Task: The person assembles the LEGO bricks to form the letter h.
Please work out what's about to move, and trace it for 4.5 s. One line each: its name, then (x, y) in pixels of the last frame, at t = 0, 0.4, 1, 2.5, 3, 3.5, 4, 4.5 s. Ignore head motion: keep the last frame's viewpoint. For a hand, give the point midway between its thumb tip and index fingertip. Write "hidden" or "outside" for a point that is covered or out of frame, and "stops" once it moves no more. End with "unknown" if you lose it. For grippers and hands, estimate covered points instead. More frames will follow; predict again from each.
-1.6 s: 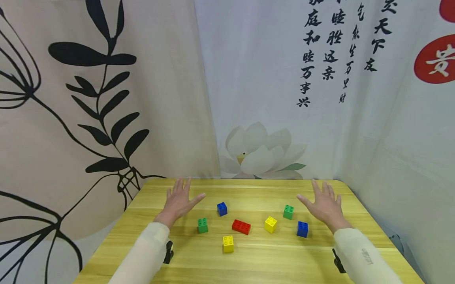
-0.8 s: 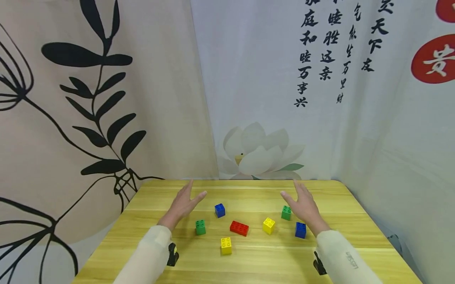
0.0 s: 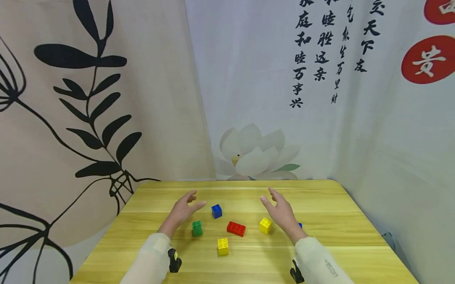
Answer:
green square LEGO brick: (197, 229) (197, 229) (197, 229) (198, 227) (198, 228) (196, 226) (193, 224) (199, 218)
left hand: (197, 196) (196, 201) (191, 209) (192, 225) (192, 226) (192, 225) (190, 221) (195, 214)
right hand: (261, 192) (249, 202) (238, 218) (221, 241) stops

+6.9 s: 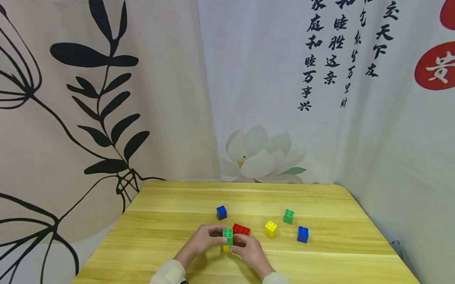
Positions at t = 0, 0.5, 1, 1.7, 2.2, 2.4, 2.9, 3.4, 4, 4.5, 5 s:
green square LEGO brick: (227, 237) (228, 237) (229, 237) (228, 236) (226, 236) (223, 235) (214, 233) stops
yellow square LEGO brick: (227, 248) (227, 249) (227, 249) (227, 248) (226, 248) (223, 247) (214, 243) stops
left hand: (223, 234) (225, 234) (224, 235) (224, 236) (221, 236) (219, 234) (209, 231) (203, 224) (207, 206) (226, 199) (245, 199)
right hand: (225, 243) (225, 241) (225, 242) (225, 242) (227, 241) (229, 241) (235, 239) (248, 230) (269, 216) (284, 210) (293, 211)

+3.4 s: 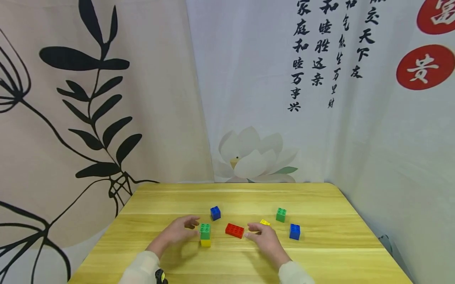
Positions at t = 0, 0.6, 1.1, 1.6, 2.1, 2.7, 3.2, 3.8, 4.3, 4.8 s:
yellow square LEGO brick: (265, 223) (265, 223) (265, 223) (265, 223) (265, 223) (265, 223) (263, 227) (263, 225) (264, 227) (267, 233)
left hand: (197, 225) (200, 207) (219, 199) (238, 199) (246, 206) (257, 222) (258, 225) (260, 226) (260, 227) (262, 232)
right hand: (241, 229) (262, 214) (276, 209) (284, 209) (291, 213) (294, 224) (293, 226) (291, 228) (291, 229) (288, 226)

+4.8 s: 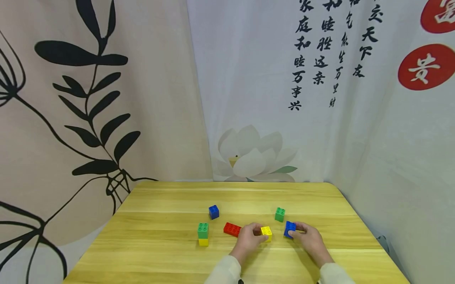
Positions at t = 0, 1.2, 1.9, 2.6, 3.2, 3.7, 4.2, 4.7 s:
blue square LEGO brick: (290, 230) (270, 225) (268, 228) stops
left hand: (261, 232) (263, 235) (263, 235) (263, 236) (263, 235) (263, 235) (261, 228) (259, 217)
right hand: (287, 226) (266, 223) (264, 227) (264, 227) (264, 227) (264, 228) (267, 226) (271, 215)

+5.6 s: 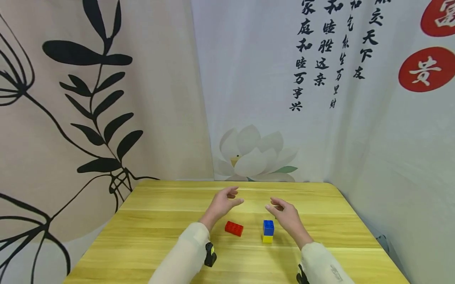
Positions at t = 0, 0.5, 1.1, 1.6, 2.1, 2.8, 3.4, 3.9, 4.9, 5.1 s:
left hand: (237, 193) (226, 189) (217, 188) (210, 191) (204, 197) (197, 210) (200, 220) (200, 224) stops
right hand: (264, 201) (251, 198) (239, 205) (234, 213) (233, 220) (235, 224) (235, 228) stops

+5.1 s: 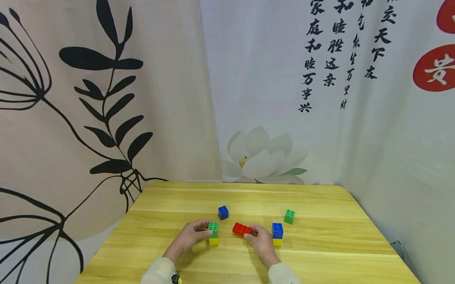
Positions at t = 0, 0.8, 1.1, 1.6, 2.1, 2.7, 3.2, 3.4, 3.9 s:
green square LEGO brick: (213, 230) (216, 230) (223, 230) (232, 230) (241, 229) (251, 230) (259, 230) (260, 230) (262, 231)
yellow square LEGO brick: (214, 241) (216, 242) (223, 242) (233, 242) (241, 241) (250, 242) (258, 241) (260, 241) (262, 242)
long red LEGO brick: (242, 230) (237, 216) (241, 210) (256, 205) (267, 206) (270, 211) (273, 213) (274, 214) (272, 218)
left hand: (209, 227) (212, 227) (218, 227) (228, 227) (236, 227) (247, 228) (254, 227) (256, 227) (259, 227)
right hand: (243, 231) (237, 217) (242, 211) (257, 206) (269, 206) (271, 211) (274, 214) (275, 215) (272, 218)

